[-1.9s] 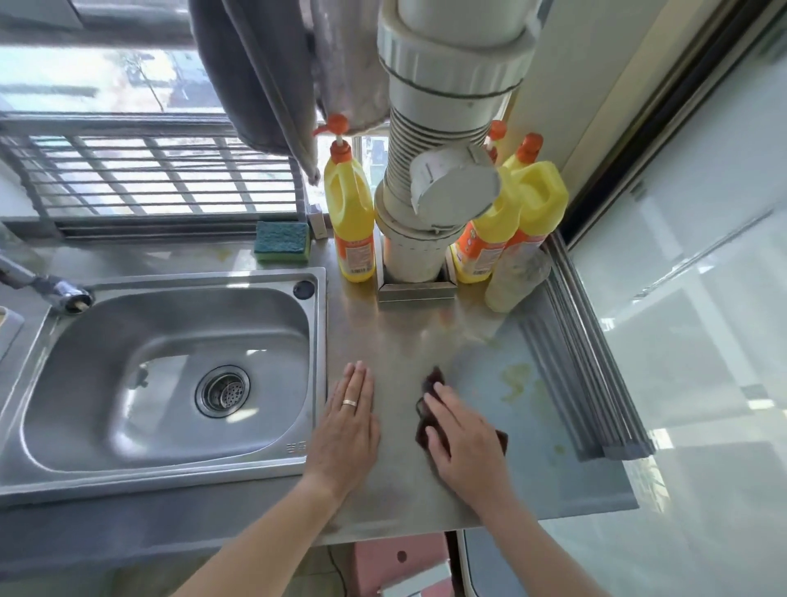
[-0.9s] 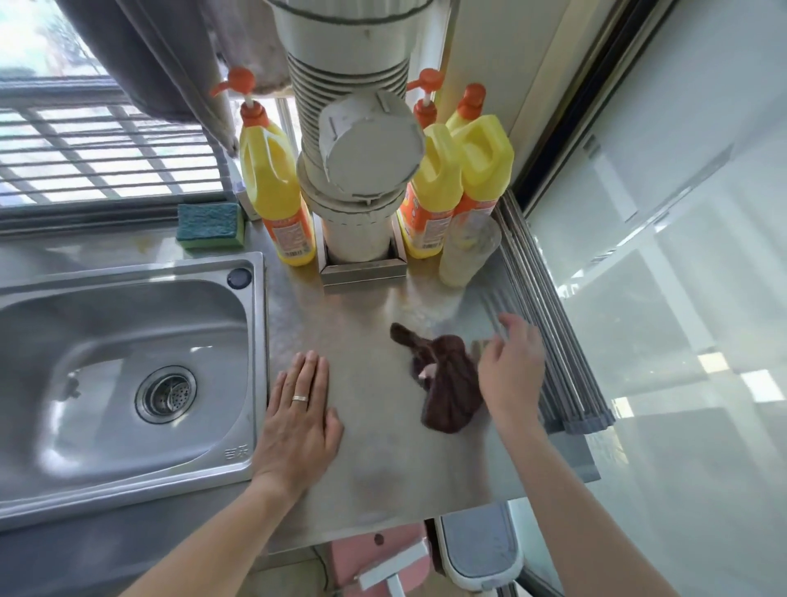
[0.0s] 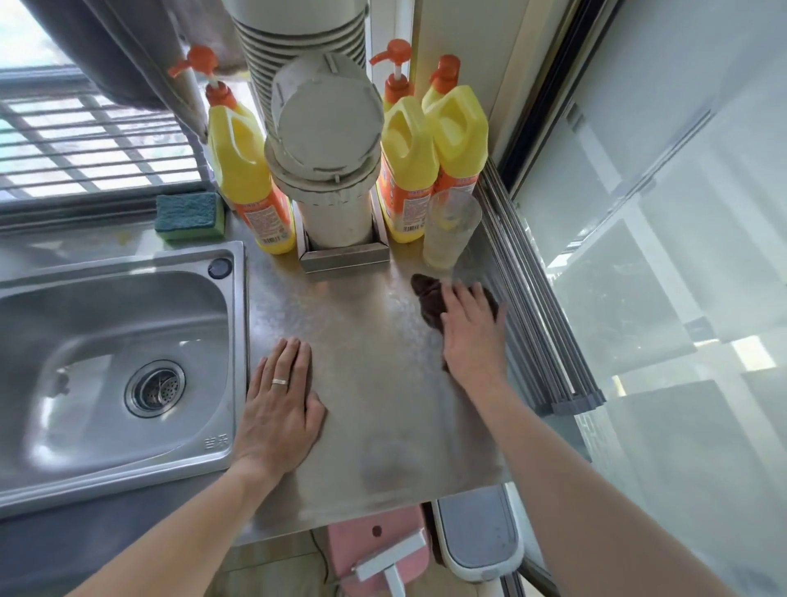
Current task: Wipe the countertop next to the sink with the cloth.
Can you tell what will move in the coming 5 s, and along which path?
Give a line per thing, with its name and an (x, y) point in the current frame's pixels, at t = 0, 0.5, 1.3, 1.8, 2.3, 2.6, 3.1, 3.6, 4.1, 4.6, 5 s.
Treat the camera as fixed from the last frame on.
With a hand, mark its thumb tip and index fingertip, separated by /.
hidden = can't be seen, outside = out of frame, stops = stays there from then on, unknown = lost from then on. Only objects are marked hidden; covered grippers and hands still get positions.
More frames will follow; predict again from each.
dark brown cloth: (448, 304) (424, 399) (457, 318) (324, 369) (369, 333) (341, 300) (467, 328) (344, 331) (488, 385) (316, 414) (142, 414)
left hand: (310, 394)/(301, 346) (308, 399)/(303, 364) (308, 400)/(306, 363) (297, 398)/(293, 383) (299, 389)/(299, 373) (298, 384)/(293, 365) (302, 386)/(297, 367) (299, 383)/(291, 363) (287, 439)/(287, 417) (261, 453)/(261, 434) (38, 465)/(60, 450)
right hand: (449, 314)/(449, 284) (405, 416)/(424, 381) (446, 334)/(464, 305) (348, 330)/(337, 321) (351, 342)/(355, 308) (315, 317)/(306, 293) (455, 330)/(476, 303) (320, 348)/(312, 315) (479, 398)/(491, 367) (296, 434)/(287, 399) (153, 372)/(153, 372)

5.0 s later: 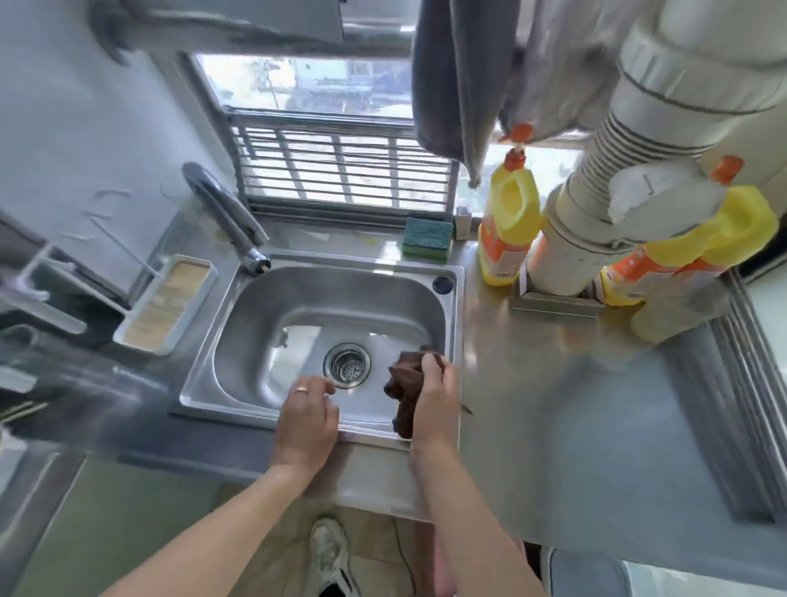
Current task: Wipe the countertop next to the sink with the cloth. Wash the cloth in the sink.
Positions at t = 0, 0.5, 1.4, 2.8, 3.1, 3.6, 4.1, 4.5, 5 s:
dark brown cloth: (408, 388) (307, 319) (309, 315) (323, 335) (321, 336) (321, 340) (323, 335) (331, 340) (326, 344)
left hand: (325, 400)/(332, 394) (264, 268)/(278, 283) (271, 274)/(275, 272) (304, 313)/(323, 320) (306, 340)/(323, 337) (321, 329)/(333, 330) (296, 356)/(315, 345) (316, 345)/(324, 326) (318, 326)/(328, 336)
right hand: (428, 359)/(421, 358) (315, 291)/(309, 297) (315, 293)/(307, 294) (361, 304)/(349, 315) (342, 289)/(337, 303) (343, 313)/(338, 315) (338, 291)/(328, 302) (351, 321)/(351, 329) (331, 319)/(337, 327)

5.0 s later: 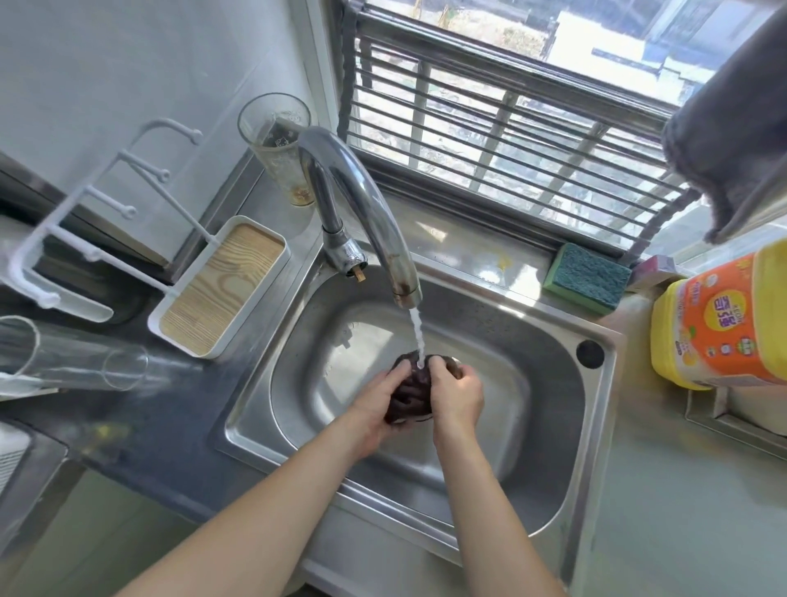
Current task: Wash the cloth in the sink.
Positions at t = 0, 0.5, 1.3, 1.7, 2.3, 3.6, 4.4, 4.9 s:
dark brown cloth: (416, 389) (413, 388) (417, 390) (422, 392) (416, 395) (410, 384) (417, 370) (414, 383)
left hand: (409, 363)/(418, 376) (407, 348)/(429, 363) (416, 352)/(428, 369) (416, 366)/(420, 373) (419, 359)/(433, 373) (384, 365)/(402, 377) (388, 346)/(398, 355) (407, 341)/(430, 365)
right hand: (429, 359)/(432, 368) (416, 348)/(416, 365) (421, 356)/(417, 368) (454, 350)/(442, 367) (420, 349)/(419, 373) (434, 354)/(421, 357) (445, 350)/(435, 353) (413, 342)/(414, 376)

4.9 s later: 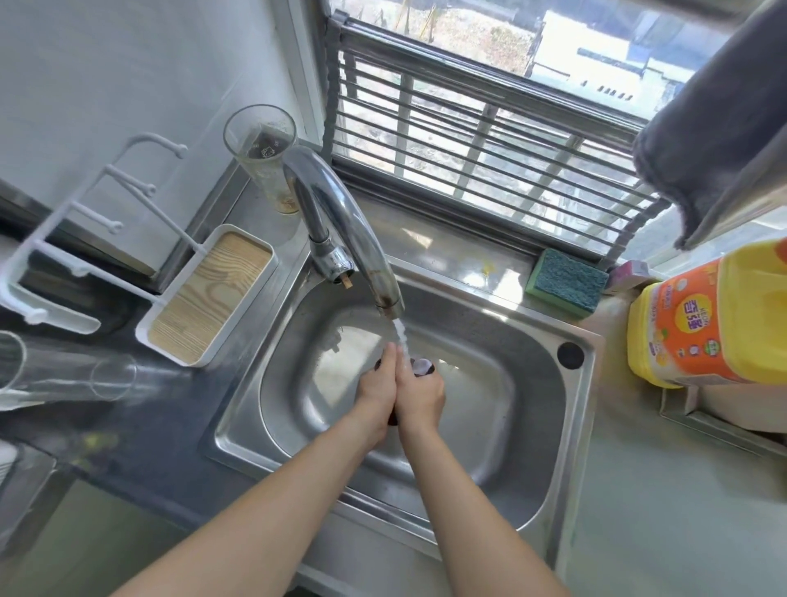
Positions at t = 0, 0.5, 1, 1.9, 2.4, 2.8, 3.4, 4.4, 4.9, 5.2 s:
dark brown cloth: (402, 386) (398, 374) (400, 389) (396, 393) (390, 382) (403, 401) (388, 376) (401, 391) (389, 380) (401, 384)
left hand: (394, 346)/(417, 369) (363, 356)/(365, 359) (398, 353)/(414, 374) (396, 351)/(413, 373) (362, 355)/(385, 371) (406, 362)/(413, 387) (373, 369)/(372, 353) (396, 357)/(416, 380) (378, 371)/(387, 377) (393, 354)/(413, 380)
right hand: (400, 347)/(401, 380) (422, 355)/(416, 347) (407, 351)/(406, 373) (409, 349)/(404, 375) (400, 363)/(392, 359) (405, 360)/(407, 377) (399, 379)/(404, 366) (407, 356)/(404, 377) (409, 361)/(414, 359) (398, 355)/(401, 370)

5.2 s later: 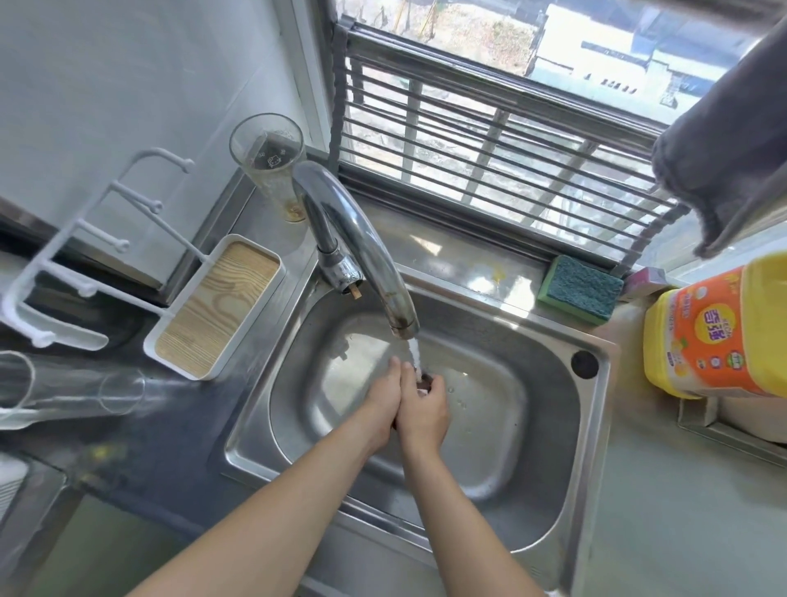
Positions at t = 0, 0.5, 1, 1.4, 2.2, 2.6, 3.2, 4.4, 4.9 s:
left hand: (402, 364)/(423, 390) (394, 404)/(405, 391) (396, 363)/(401, 373) (407, 351)/(432, 384) (409, 376)/(423, 388) (405, 362)/(424, 384) (401, 362)/(423, 383) (403, 356)/(429, 376) (392, 397)/(390, 381)
right hand: (407, 365)/(411, 380) (429, 359)/(421, 380) (427, 359)/(433, 377) (413, 363)/(413, 394) (407, 369)/(411, 386) (419, 363)/(415, 391) (402, 365)/(396, 373) (406, 357)/(403, 379) (433, 373)/(424, 369)

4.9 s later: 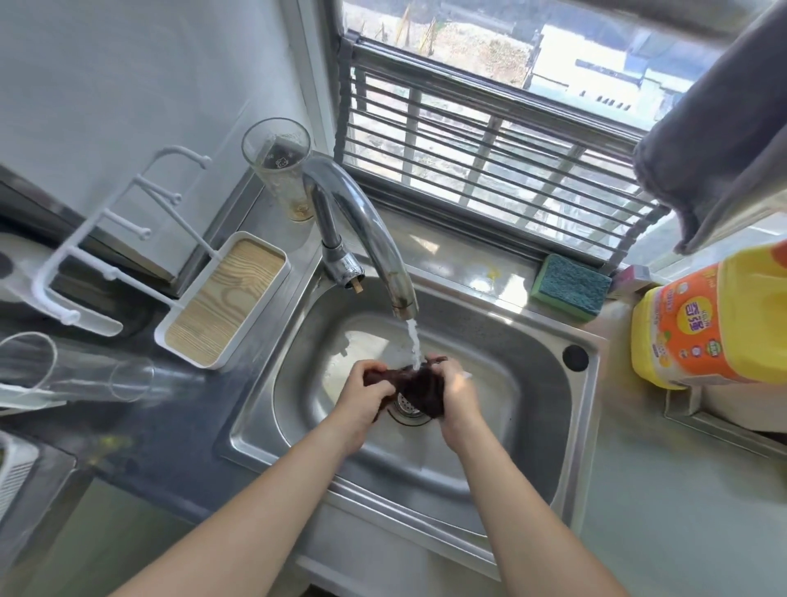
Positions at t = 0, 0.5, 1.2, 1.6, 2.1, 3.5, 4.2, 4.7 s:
dark brown cloth: (412, 385) (420, 397) (412, 394) (404, 397) (398, 383) (402, 367) (418, 360) (396, 349)
left hand: (391, 389)/(390, 373) (424, 368)/(428, 388) (403, 356)/(411, 381) (409, 350)/(427, 370) (382, 346)/(403, 367) (358, 272)/(369, 294) (405, 382)/(396, 368) (403, 355)/(409, 337)
right hand: (430, 365)/(423, 362) (441, 358)/(428, 377) (437, 356)/(420, 370) (419, 349)/(407, 360) (399, 353)/(393, 362) (405, 371)/(399, 357) (439, 327)/(448, 340) (399, 365)/(397, 336)

